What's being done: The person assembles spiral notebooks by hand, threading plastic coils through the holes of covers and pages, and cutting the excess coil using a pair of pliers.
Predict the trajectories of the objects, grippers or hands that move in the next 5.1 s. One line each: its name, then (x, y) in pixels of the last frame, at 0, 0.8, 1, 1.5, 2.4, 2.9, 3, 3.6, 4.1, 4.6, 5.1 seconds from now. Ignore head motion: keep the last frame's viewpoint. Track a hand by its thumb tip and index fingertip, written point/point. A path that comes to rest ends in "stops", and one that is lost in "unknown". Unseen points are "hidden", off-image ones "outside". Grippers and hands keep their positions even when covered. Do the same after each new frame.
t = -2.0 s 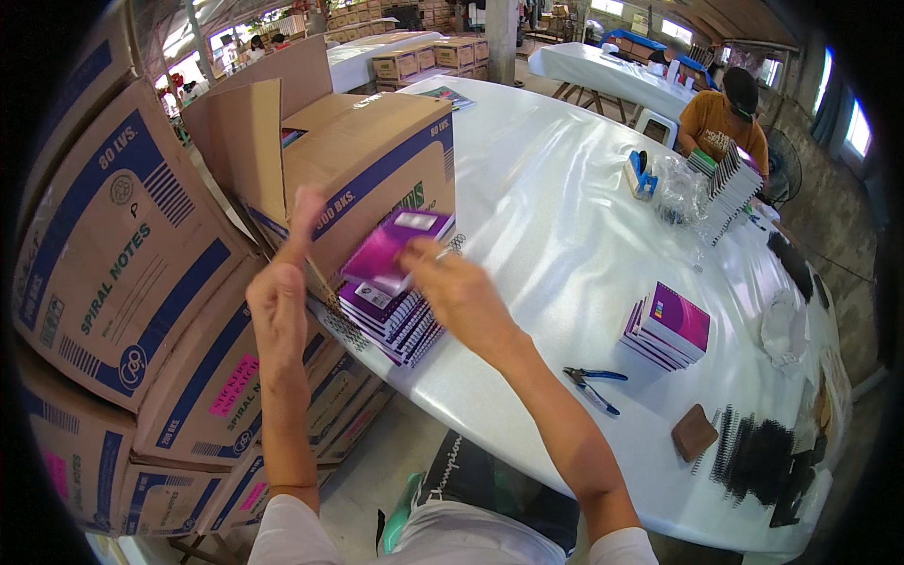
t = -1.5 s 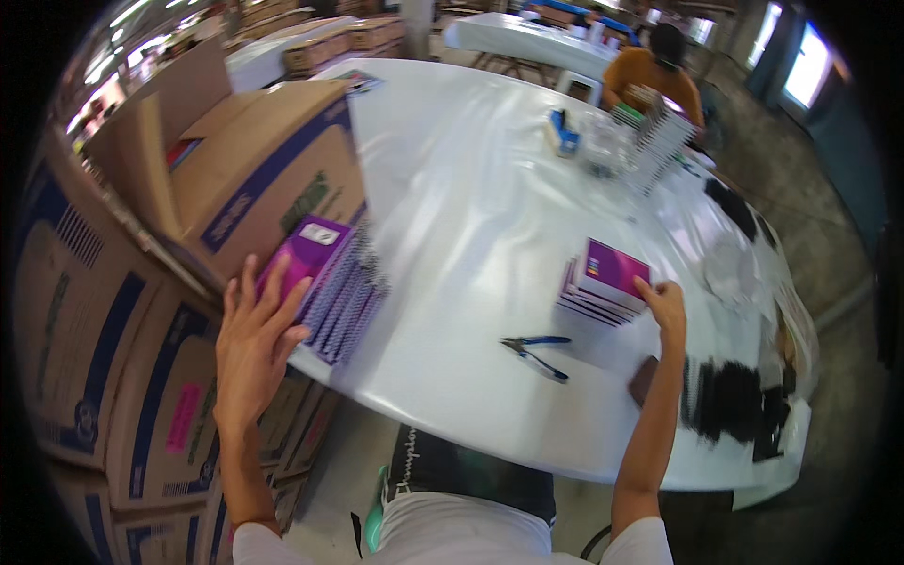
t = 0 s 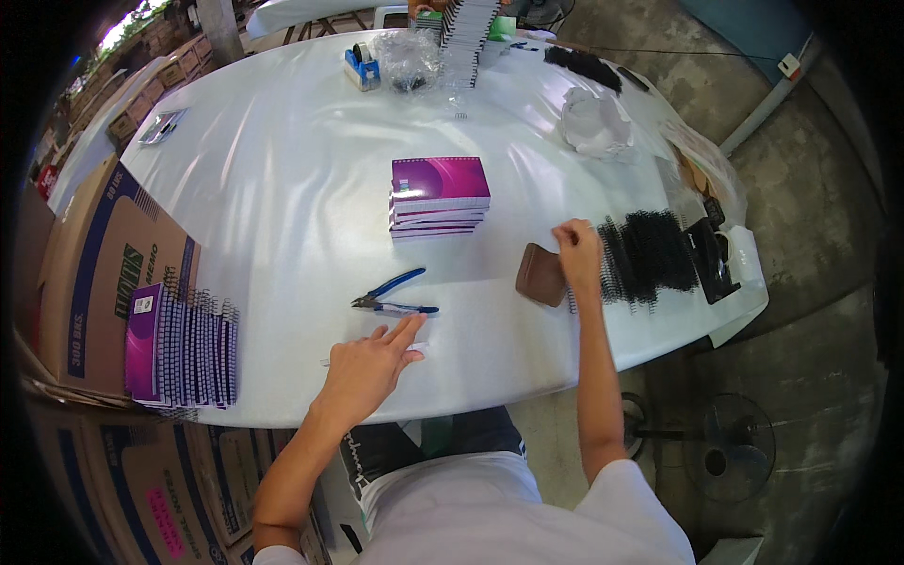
purple notebook: (412, 350) (394, 344) (392, 341) (375, 349) (392, 357) (384, 357) (381, 358) (371, 357) (369, 352) (377, 353) (304, 319)
brown rubber pad: (541, 274) (541, 274) (541, 274) (541, 274) (430, 340) (415, 334) (424, 335) (414, 325) (403, 329) (380, 325) (517, 256)
black spiral coil: (571, 282) (449, 327) (454, 320) (460, 333) (462, 352) (448, 356) (433, 359) (412, 348) (406, 352) (397, 344) (324, 299)
left hand: (420, 356)/(419, 317) (421, 347)/(417, 302) (422, 346)/(417, 300) (424, 346)/(428, 305) (409, 371)/(399, 293) (402, 366)/(391, 287) (400, 365)/(386, 288) (387, 360)/(324, 281) (384, 358)/(320, 283) (378, 354)/(317, 285) (326, 337)/(317, 293)
right hand: (555, 232)/(558, 234) (441, 330)/(436, 322) (441, 323)/(436, 316) (454, 344)/(453, 335) (454, 339)/(419, 328) (432, 350)/(411, 327) (457, 333)/(407, 324) (415, 327)/(390, 320) (404, 327)/(385, 322) (377, 334)/(370, 323) (434, 297)/(422, 263)

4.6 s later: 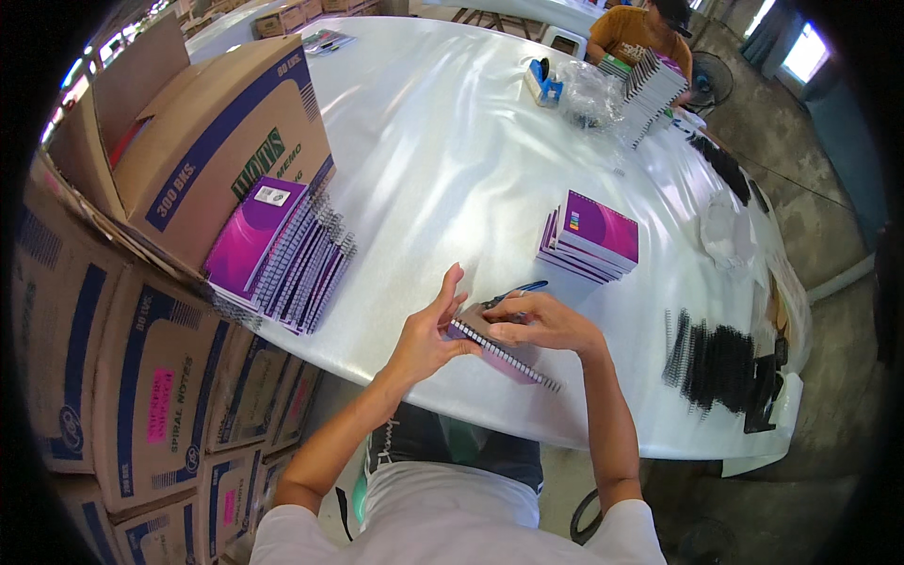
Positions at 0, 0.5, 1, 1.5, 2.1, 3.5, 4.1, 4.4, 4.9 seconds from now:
purple notebook: (494, 356) (447, 295) (454, 284) (435, 271) (263, 211) (253, 228) stops
purple notebook: (602, 226) (602, 226) (602, 226) (602, 226) (602, 226) (462, 359) (462, 349) stops
blue-handled cutting pliers: (511, 295) (511, 295) (478, 342) (463, 342) (542, 329) stops
brown rubber pad: (494, 329) (626, 323) stops
black spiral coil: (506, 355) (463, 284) (462, 284) (457, 277) (282, 235) stops
black spiral coil: hidden hidden hidden hidden hidden (664, 340) (553, 360) (551, 367) (558, 371)
left hand: (483, 355)/(454, 265) (449, 319)/(460, 275) (449, 316)/(444, 271) (424, 312)/(439, 261) (275, 329)/(266, 222) (517, 375)/(532, 339) (512, 366)/(526, 326) (511, 365)/(529, 325) (512, 373)/(537, 341)
right hand: (498, 338)/(487, 324) (549, 326)/(553, 292) (473, 366)/(475, 333) (472, 354)/(463, 341) (632, 239)/(649, 233) (674, 329)/(682, 329) (543, 365)/(540, 347) (538, 374)/(532, 357) (534, 379)/(533, 365)

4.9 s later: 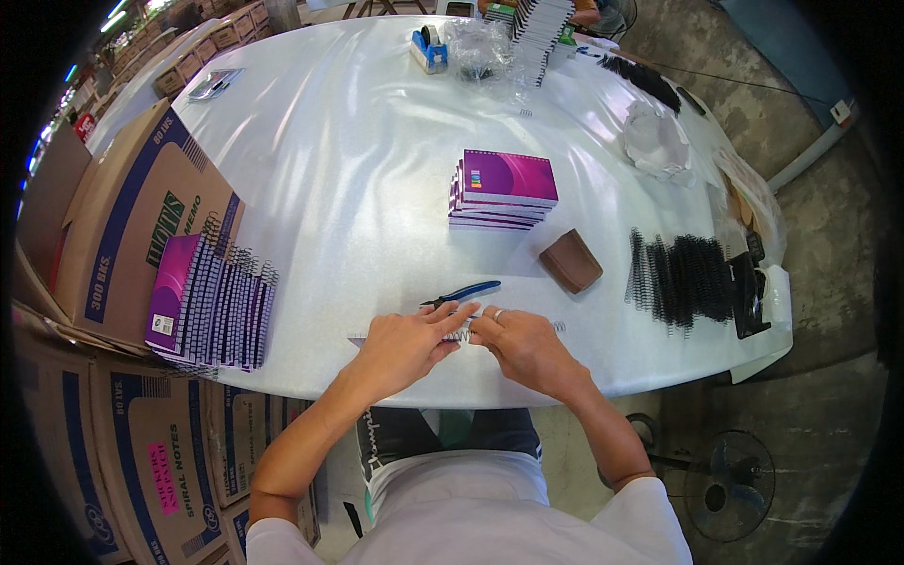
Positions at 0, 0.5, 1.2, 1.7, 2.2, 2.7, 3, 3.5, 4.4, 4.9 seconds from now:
purple notebook: (407, 339) (409, 347) (429, 334) (424, 337) (418, 329) (409, 320) (412, 318) (417, 313) (397, 286) (375, 273)
blue-handled cutting pliers: (459, 295) (459, 295) (459, 295) (459, 295) (459, 295) (459, 295) (459, 295) (459, 295) (460, 273) (408, 333)
brown rubber pad: (571, 261) (569, 256) (452, 315) (453, 319) (423, 311) (414, 297) (406, 296) (392, 295) (581, 283) (581, 283)
black spiral coil: (501, 332) (495, 361) (483, 342) (467, 339) (449, 329) (431, 315) (425, 315) (427, 310) (398, 276) (387, 274)
left hand: (455, 347)/(471, 307) (454, 376)/(469, 316) (443, 350)/(429, 256) (424, 343)/(416, 260) (415, 334)/(393, 250) (405, 326)/(352, 252) (402, 322)/(351, 252) (403, 321)/(338, 250) (384, 305)/(372, 267) (380, 315)/(363, 268)
right hand: (479, 347)/(474, 333) (573, 282)/(566, 252) (488, 325)/(452, 307) (466, 324)/(435, 305) (451, 307)/(432, 299) (434, 295)/(422, 294) (423, 285)/(414, 290) (397, 293)/(403, 291) (472, 293)/(466, 261) (415, 357)/(398, 324)

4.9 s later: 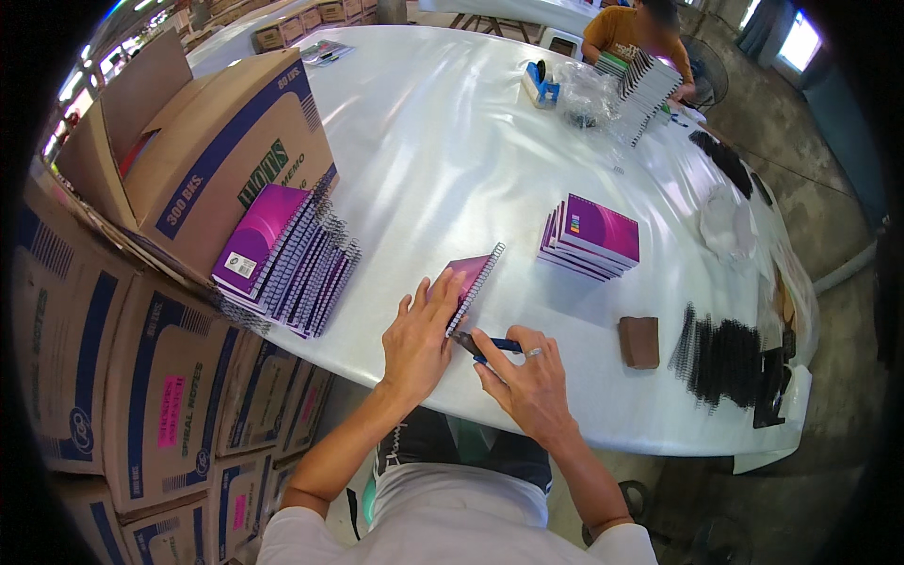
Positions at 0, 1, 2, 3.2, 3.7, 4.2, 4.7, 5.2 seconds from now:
purple notebook: (463, 282) (313, 207) (253, 235) stops
purple notebook: (602, 229) (602, 229) (612, 230) (504, 350) (499, 347) (499, 345) (492, 352) (493, 362)
blue-handled cutting pliers: (484, 346) (532, 302) stops
brown rubber pad: (638, 342) (638, 342) (638, 342) (638, 342) (638, 342) (638, 342) (638, 342) (623, 329)
black spiral coil: (476, 287) (295, 193) (279, 240) stops
black spiral coil: hidden hidden hidden (680, 332) (636, 313) (563, 363) (570, 375) (557, 386)
left hand: (455, 322)/(456, 275) (198, 274)/(193, 191) (465, 302)/(481, 248) (531, 363)/(547, 325) (532, 363)/(545, 323) (534, 362)/(547, 321) (536, 376)/(551, 348) (519, 392)/(552, 336)
right hand: (479, 370)/(477, 335) (342, 218)/(321, 185) (624, 235)/(636, 243) (683, 315)/(692, 323) (640, 328)/(641, 316) (563, 371)/(560, 359) (555, 376)/(553, 367) (621, 363)/(609, 330)

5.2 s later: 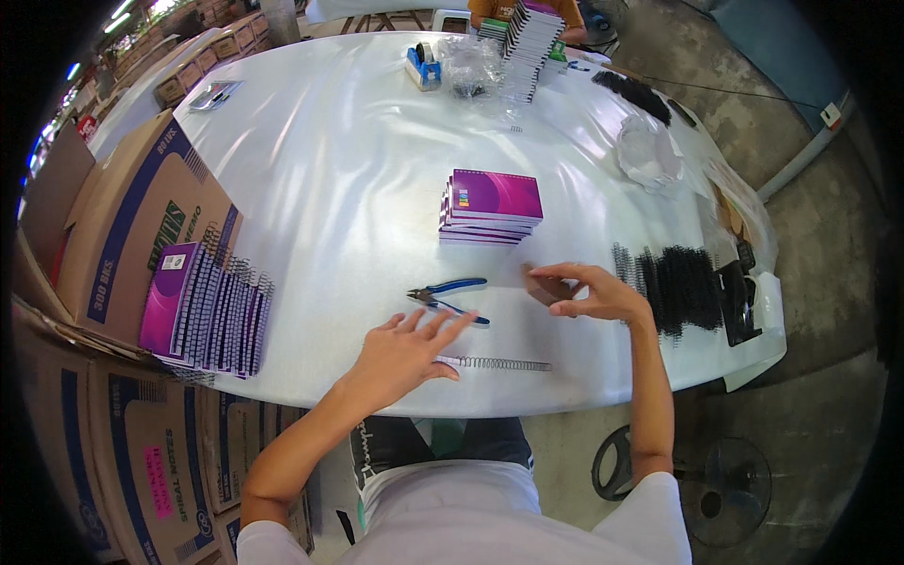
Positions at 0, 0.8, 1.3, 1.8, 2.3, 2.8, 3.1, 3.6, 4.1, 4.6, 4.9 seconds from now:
purple notebook: (417, 356) (423, 339) (414, 322) (429, 324) (429, 324) (440, 322) (421, 322) (375, 303) (374, 292) (339, 288) (177, 256)
blue-handled cutting pliers: (445, 297) (445, 297) (445, 297) (445, 297) (445, 297) (445, 297) (445, 297) (458, 277) (386, 355) (387, 353) (442, 302)
brown rubber pad: (548, 287) (461, 322) (432, 313) (449, 305) (446, 309) (416, 299) (545, 294) (555, 290) stops
black spiral coil: (492, 363) (475, 342) (465, 341) (457, 322) (452, 328) (448, 319) (431, 298) (376, 292) (380, 292) (361, 290) (181, 257)
left hand: (456, 378)/(471, 314) (436, 350)/(433, 271) (429, 347)/(425, 270) (427, 329)/(392, 239) (428, 332)/(394, 251) (425, 324)/(392, 254) (407, 317)/(413, 287) (371, 321)/(359, 283) (377, 329)/(356, 289) (336, 335)/(335, 281) (185, 312)/(155, 257)
right hand: (556, 322)/(535, 292) (473, 327)/(443, 312) (458, 324)/(438, 305) (458, 310)/(438, 297) (461, 307)/(437, 296) (439, 304)/(430, 291) (537, 306)/(540, 279) (464, 297)/(461, 271) (395, 375)/(393, 339) (397, 365)/(392, 355) (442, 307)/(439, 282)

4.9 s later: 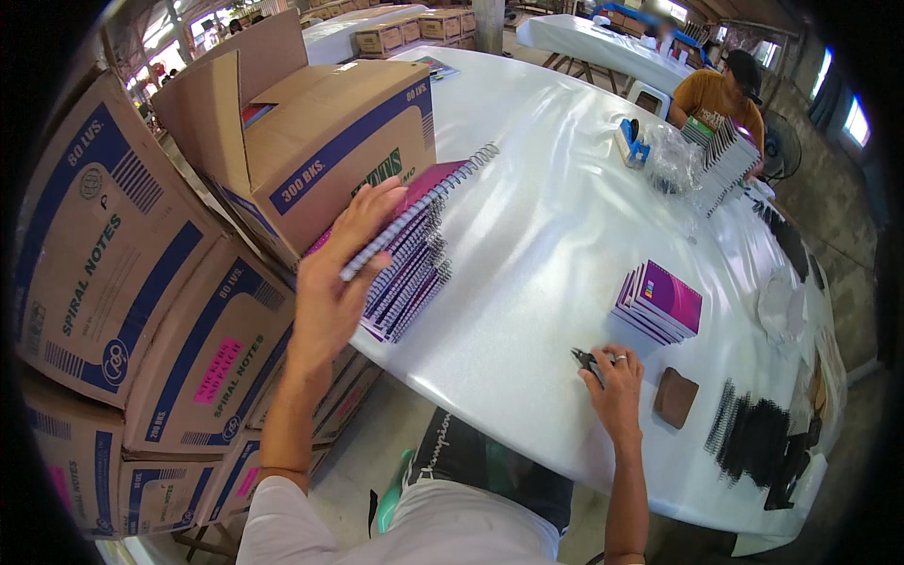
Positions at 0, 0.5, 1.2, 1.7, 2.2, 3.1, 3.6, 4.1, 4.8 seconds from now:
purple notebook: (410, 205) (371, 226) (357, 230) stops
purple notebook: (670, 297) (670, 297) (678, 301) (552, 389) (550, 386) (551, 376) (543, 385) (539, 398) (565, 396)
brown rubber pad: (675, 397) (675, 397) (675, 397) (675, 397) (675, 397) (675, 397) (675, 397) (676, 383) (608, 395)
black spiral coil: (420, 209) (393, 242) stops
black spiral coil: hidden hidden hidden hidden (717, 403) (616, 398) (615, 415) (594, 435) (601, 423)
left hand: (405, 261)/(404, 195) (381, 327)/(375, 233) (533, 347)/(561, 302) (546, 394)/(526, 320) (580, 403)/(600, 367) (584, 400)/(602, 363) (576, 411)/(595, 388) (563, 427)/(595, 382) (564, 407)/(596, 349)
right hand: (587, 368)/(595, 346) (635, 280)/(643, 267) (696, 307)/(704, 321) (560, 403)/(567, 392) (724, 392)/(735, 391) (602, 404)/(603, 390) (591, 419)/(594, 403) (670, 417)/(669, 391) (622, 413)/(600, 391)

